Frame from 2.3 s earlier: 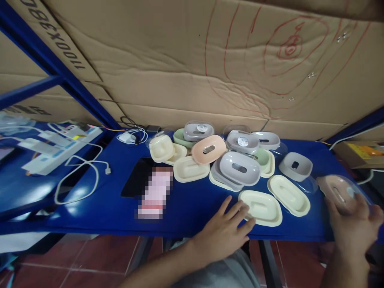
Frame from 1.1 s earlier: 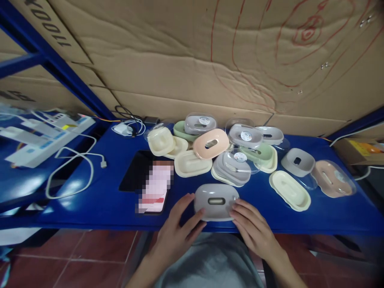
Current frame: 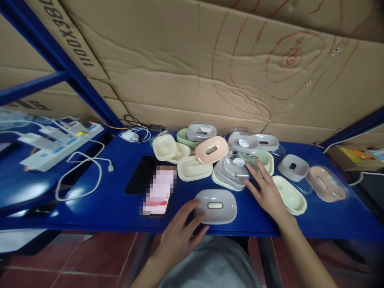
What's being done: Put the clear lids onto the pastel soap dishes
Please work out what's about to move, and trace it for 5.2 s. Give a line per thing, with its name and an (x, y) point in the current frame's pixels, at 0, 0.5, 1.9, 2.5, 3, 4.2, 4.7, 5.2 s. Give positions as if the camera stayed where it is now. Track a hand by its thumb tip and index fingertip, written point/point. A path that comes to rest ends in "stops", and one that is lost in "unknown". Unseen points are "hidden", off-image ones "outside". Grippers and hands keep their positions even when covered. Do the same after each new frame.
gray slotted soap dish: (215, 206) (216, 207) (217, 204) (240, 206) (340, 219) (325, 188) stops
clear lid with sticker: (241, 167) (228, 202) (217, 201) (242, 204) (342, 216) (326, 186) stops
cream soap dish base: (290, 195) (290, 195) (290, 195) (290, 195) (290, 195) (257, 208) (226, 217) (224, 207)
gray slotted soap dish: (230, 173) (230, 173) (230, 173) (230, 173) (230, 173) (238, 173) (219, 196) (224, 204)
left hand: (203, 222)/(204, 215) (203, 224)/(202, 210) (206, 224)/(203, 207) (200, 223)/(202, 205) (200, 220)/(206, 213) (224, 178)/(229, 176) (211, 214)/(216, 208) (213, 223)/(221, 218)
right hand: (247, 182)/(247, 166) (242, 213)/(245, 201) (228, 225)/(227, 205) (250, 222)/(258, 208) (326, 225)/(371, 229) (259, 225)/(253, 216) (235, 218)/(245, 209) (237, 226)/(234, 213)

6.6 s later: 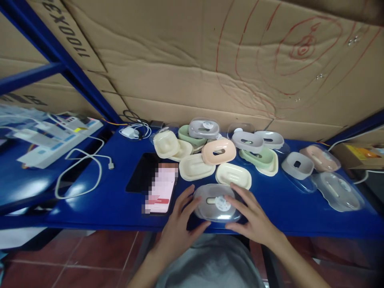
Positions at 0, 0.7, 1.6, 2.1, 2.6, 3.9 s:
gray slotted soap dish: (217, 203) (216, 207) hidden hidden (373, 198) (341, 165)
clear lid with sticker: (218, 202) (217, 205) hidden hidden (375, 195) (343, 163)
cream soap dish base: (233, 176) (233, 176) (233, 176) (233, 176) (233, 176) (223, 190)
peach slotted soap dish: (219, 151) (219, 151) (219, 151) (219, 151) (219, 151) (225, 157)
left hand: (204, 219)/(201, 198) (206, 222)/(205, 199) (206, 219)/(211, 207) (205, 218)/(211, 209) (205, 216)/(211, 209) (210, 208)/(218, 201)

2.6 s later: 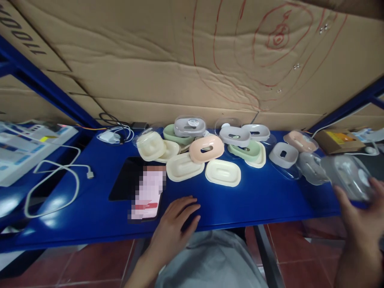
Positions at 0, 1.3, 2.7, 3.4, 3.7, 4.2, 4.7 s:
gray slotted soap dish: (349, 178) (321, 151) stops
clear lid with sticker: (351, 175) (322, 149) stops
cream soap dish base: (223, 173) (213, 187) (212, 192) (211, 191) (211, 192) (212, 192) hidden
peach slotted soap dish: (206, 149) (208, 154) (212, 190) (211, 190) (212, 191) (213, 192) (208, 196)
clear lid: (227, 126) (227, 126) (227, 126) (227, 126) (228, 124) (233, 123) (210, 192)
left hand: (196, 216)/(201, 207) (201, 207)/(208, 198) (199, 205)/(203, 202) (198, 206)/(204, 199) (196, 205)/(203, 199) (197, 204)/(204, 199) (197, 210)/(196, 203)
right hand: (326, 179)/(366, 171) (219, 168)/(213, 158) (239, 164)/(234, 154) (228, 140)/(223, 131) (228, 124)/(226, 114) (229, 121)/(226, 121) (213, 192)/(208, 190)

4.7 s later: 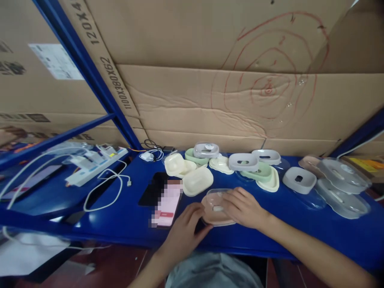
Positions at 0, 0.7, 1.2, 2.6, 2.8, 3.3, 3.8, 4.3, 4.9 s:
peach slotted soap dish: (218, 208) (207, 214) (212, 214) outside (382, 217) (379, 224) (376, 226) stops
clear lid: (220, 203) (207, 211) (213, 212) outside (383, 214) (380, 221) (378, 223) stops
cream soap dish base: (197, 181) (197, 181) (197, 181) (197, 181) (197, 181) (197, 181) (197, 181) (214, 203) (213, 219)
gray slotted soap dish: (243, 162) (243, 162) (243, 162) (243, 162) (243, 162) (243, 162) (242, 161) (238, 171) (213, 203)
left hand: (208, 223)/(207, 214) (203, 227)/(202, 210) (204, 229)/(203, 210) (205, 229)/(208, 221) (205, 230)/(208, 222) (203, 227)/(207, 217) (204, 223)/(208, 203) (209, 220)/(216, 211) (207, 220)/(210, 205)
right hand: (223, 204)/(219, 202) (216, 231)/(205, 223) (215, 234)/(203, 216) (362, 213)/outside (361, 211)/(378, 208) (359, 215)/(369, 199) (246, 175)/(243, 164) (241, 185)/(240, 180) (220, 223)/(214, 214)

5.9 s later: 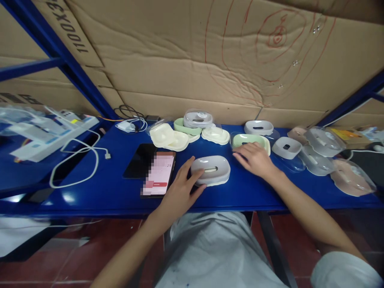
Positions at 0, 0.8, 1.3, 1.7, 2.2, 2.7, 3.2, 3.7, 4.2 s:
cream soap dish base: (213, 182) (216, 185) hidden hidden hidden hidden hidden (272, 121) hidden
gray slotted soap dish: (211, 170) (214, 173) (212, 173) (212, 172) (212, 172) (213, 172) (280, 121) (283, 121) hidden
clear lid with sticker: (241, 148) (232, 148) (213, 170) (213, 170) (213, 169) (213, 170) (281, 118) (285, 119) hidden
left hand: (203, 184)/(206, 171) (204, 187)/(210, 172) (203, 186)/(206, 165) (206, 188)/(201, 161) (207, 187)/(200, 161) (207, 186)/(201, 161) (205, 187)/(205, 165) (205, 188)/(207, 172) (205, 188)/(207, 176)
right hand: (235, 157)/(233, 154) (248, 139)/(240, 140) (226, 171)/(219, 155) (219, 186)/(212, 163) (218, 186)/(211, 163) (220, 189)/(211, 165) (273, 131)/(289, 115) (283, 125)/(288, 119) unknown

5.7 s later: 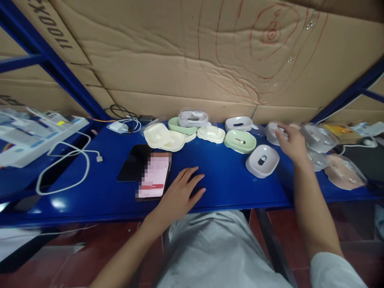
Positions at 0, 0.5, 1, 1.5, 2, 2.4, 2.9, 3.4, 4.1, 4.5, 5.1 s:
gray slotted soap dish: (262, 161) (243, 167) (206, 173) (198, 162) (199, 163) (203, 164) (203, 165) (207, 169) (205, 171) stops
cream soap dish base: (211, 134) (211, 134) (210, 133) (211, 174) (207, 177) (205, 176) (204, 177) (209, 181) (207, 183) hidden hidden
clear lid with sticker: hidden hidden hidden (222, 133) (222, 133) (222, 133) (222, 133) (214, 143) (203, 165) stops
left hand: (203, 188)/(206, 176) (205, 192)/(210, 175) (202, 188)/(207, 179) (194, 179)/(197, 167) (194, 179)/(200, 167) (197, 181)/(202, 168) (197, 181)/(201, 172) (200, 184)/(202, 177) (203, 183)/(195, 163) stops
right hand: (276, 134)/(276, 129) (250, 181)/(242, 172) (218, 149)/(213, 141) (217, 168)/(216, 172) (210, 184)/(201, 167) (211, 178)/(204, 168) (212, 176)/(205, 166) (217, 153)/(220, 137) (214, 177)/(206, 159) (213, 184)/(204, 161) (214, 186)/(207, 161)

